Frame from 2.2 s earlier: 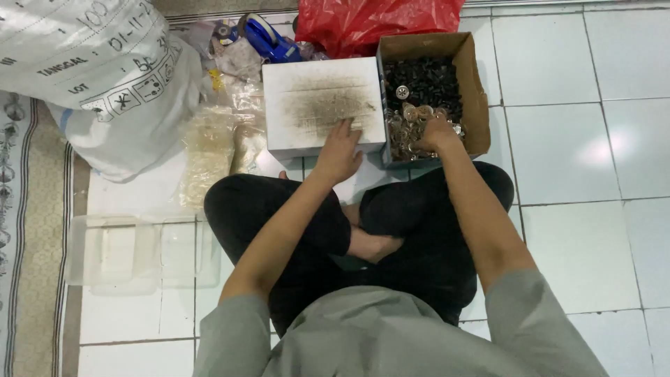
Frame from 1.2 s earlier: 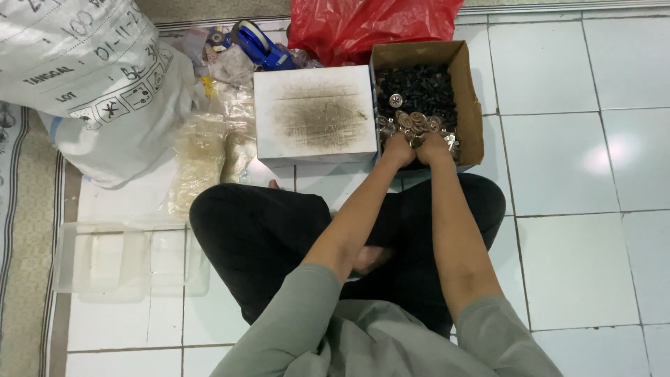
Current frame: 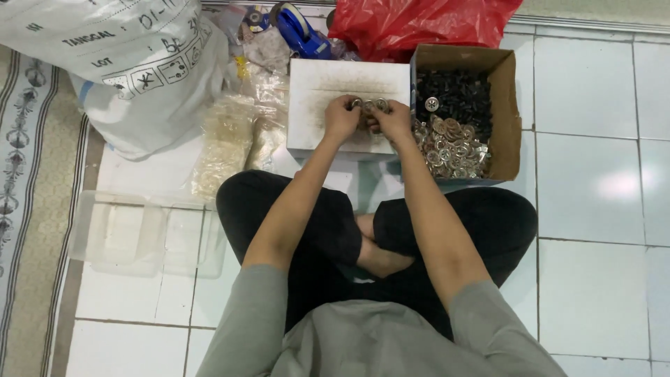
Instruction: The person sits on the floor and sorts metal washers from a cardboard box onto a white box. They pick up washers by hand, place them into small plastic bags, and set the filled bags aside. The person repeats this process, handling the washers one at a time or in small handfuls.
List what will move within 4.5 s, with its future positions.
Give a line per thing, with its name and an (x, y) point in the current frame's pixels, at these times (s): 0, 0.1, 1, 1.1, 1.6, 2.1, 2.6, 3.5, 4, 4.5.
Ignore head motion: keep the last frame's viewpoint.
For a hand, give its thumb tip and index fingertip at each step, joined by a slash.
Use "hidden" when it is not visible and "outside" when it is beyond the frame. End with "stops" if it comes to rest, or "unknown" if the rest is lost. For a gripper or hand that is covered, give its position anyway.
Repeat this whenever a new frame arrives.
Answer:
handful of metal washers: hidden hidden hidden hidden hidden (456, 150) (461, 149) (376, 111) hidden hidden
left hand: (357, 107)/(357, 99) (355, 105)/(355, 96) (377, 112)/(380, 103) (402, 121)/(407, 112) (440, 155)/(447, 144) (447, 159)/(452, 151) (456, 153)/(455, 150) (359, 114)/(366, 105) (371, 111)/(360, 88) (421, 135)/(425, 119)
right hand: (369, 108)/(371, 109) (368, 106)/(374, 108) (414, 111)/(414, 96) (440, 118)/(443, 111) (466, 165)/(463, 150) (457, 157)/(459, 152) (461, 154)/(466, 154) (378, 111)/(380, 111) (383, 118)/(380, 103) (453, 130)/(452, 118)

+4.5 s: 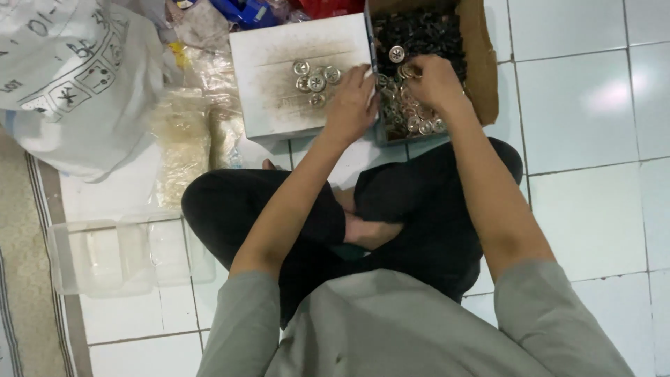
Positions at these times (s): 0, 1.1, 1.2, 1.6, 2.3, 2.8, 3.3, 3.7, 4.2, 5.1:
handful of metal washers: hidden hidden (422, 101) (430, 90) (335, 70) (323, 68) (330, 64) hidden hidden hidden
left hand: (376, 94)/(376, 75) (406, 117)/(410, 100) (413, 118)/(414, 97) (423, 99)/(422, 86) (328, 79)/(336, 73) (309, 81)/(301, 57) (308, 81)/(299, 53) (319, 88)/(288, 59) (393, 104)/(394, 92) (401, 109)/(401, 98)
right hand: (411, 81)/(409, 66) (426, 118)/(426, 104) (426, 115)/(427, 105) (429, 94)/(434, 93) (338, 77)/(337, 74) (332, 70)/(335, 67) (329, 68)/(338, 46) (328, 85)/(320, 63) (426, 109)/(432, 96) (415, 111)/(415, 105)

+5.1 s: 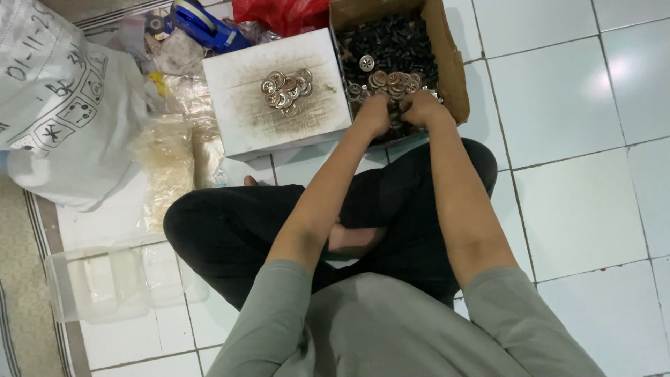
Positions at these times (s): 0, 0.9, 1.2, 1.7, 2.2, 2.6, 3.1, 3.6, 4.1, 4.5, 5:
handful of metal washers: (397, 104) (315, 87) (297, 94) (283, 96) hidden hidden hidden hidden hidden hidden hidden
handful of metal washers: hidden hidden hidden hidden hidden (396, 87) (390, 85) (354, 82) (311, 88) hidden hidden
left hand: (386, 117)/(386, 106) (315, 92)/(312, 78) (293, 98)/(288, 90) (291, 101)/(281, 89) (276, 109)/(270, 104) (316, 110)/(316, 100) (346, 125)/(347, 121) (323, 105)/(318, 98) (285, 108)/(275, 94) (288, 108)/(266, 89) (196, 149)/(172, 145)
right hand: (402, 117)/(402, 111) (315, 92)/(317, 86) (297, 108)/(298, 94) (332, 101)/(332, 82) (411, 115)/(412, 107) (395, 102)/(400, 86) (407, 93)/(404, 95) (355, 80)/(358, 82) (308, 91)/(309, 86) (296, 116)/(301, 84) (300, 134)/(314, 101)

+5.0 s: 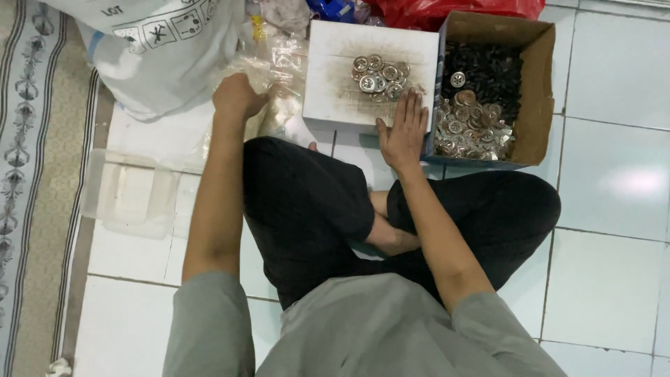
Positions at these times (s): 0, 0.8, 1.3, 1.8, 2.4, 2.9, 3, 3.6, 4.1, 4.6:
small clear plastic bag: (249, 84) (214, 64) (302, 82) (346, 136) (394, 159) (378, 163) (377, 158) (374, 138) (376, 128) (368, 130)
left hand: (269, 97)/(247, 85) (202, 88)/(205, 90) (286, 92)/(286, 96) (393, 167)/(377, 139) (389, 162)/(387, 159) (378, 141)/(377, 146) (381, 153)/(369, 138) (368, 130)/(369, 132) (359, 130)/(358, 121) (363, 121)/(364, 113)
right hand: (377, 118)/(403, 91) (387, 120)/(411, 94) (356, 120)/(353, 112) (385, 137)/(392, 140) (402, 144)/(400, 145) (383, 162)/(390, 135) (382, 158)/(392, 137) (385, 132)/(388, 115) (390, 130)/(400, 105) (384, 123)/(386, 106)

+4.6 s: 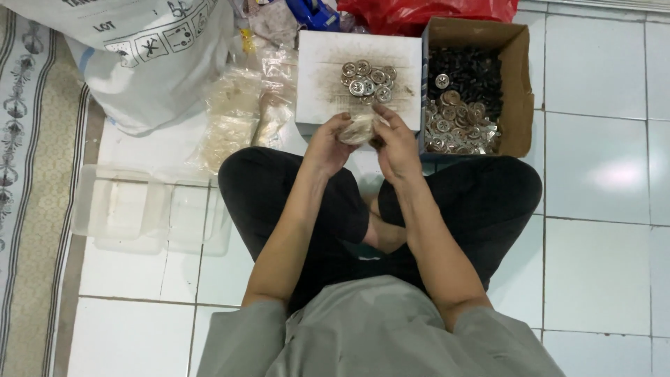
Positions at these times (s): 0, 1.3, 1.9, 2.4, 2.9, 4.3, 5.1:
small clear plastic bag: (359, 129) (342, 88) (345, 87) (345, 84) (341, 83) (344, 76) (344, 73)
handful of metal washers: hidden (386, 76) (373, 79) (381, 64) (376, 57) (356, 59) hidden
left hand: (354, 120)/(354, 113) (326, 77)/(324, 76) (328, 79)/(328, 77) (329, 76)/(331, 81) (325, 71)/(330, 77) (340, 67)/(341, 63) (334, 63)/(338, 56)
right hand: (374, 121)/(375, 105) (381, 87)/(409, 63) (366, 87)/(371, 69) (375, 67)/(381, 53) (366, 57)/(365, 47) (351, 65)/(349, 50) (344, 63)/(345, 63)

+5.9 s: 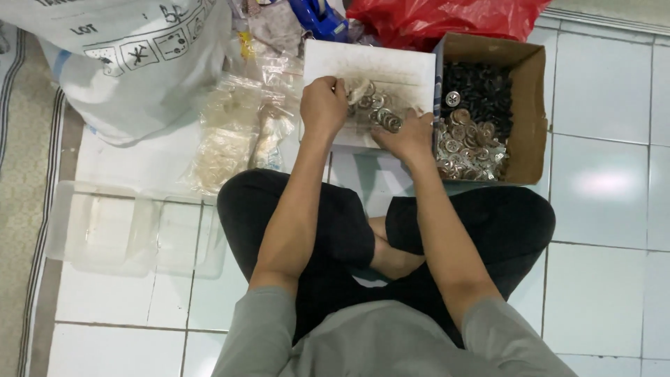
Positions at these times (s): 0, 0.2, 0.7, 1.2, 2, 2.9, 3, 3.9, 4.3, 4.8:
handful of metal washers: (388, 120) (384, 113) (395, 98) (352, 92) hidden hidden hidden hidden hidden hidden
handful of metal washers: hidden hidden hidden hidden hidden hidden hidden (372, 89) (360, 73) (351, 87)
right hand: (372, 131)/(409, 112) (371, 121)/(393, 100) (394, 94)/(395, 88) (353, 86)/(357, 64) (366, 99)/(364, 96) (354, 77)/(347, 65) (350, 71)/(343, 61) (380, 94)/(377, 91) (370, 67)/(368, 78) (361, 85)/(364, 100)

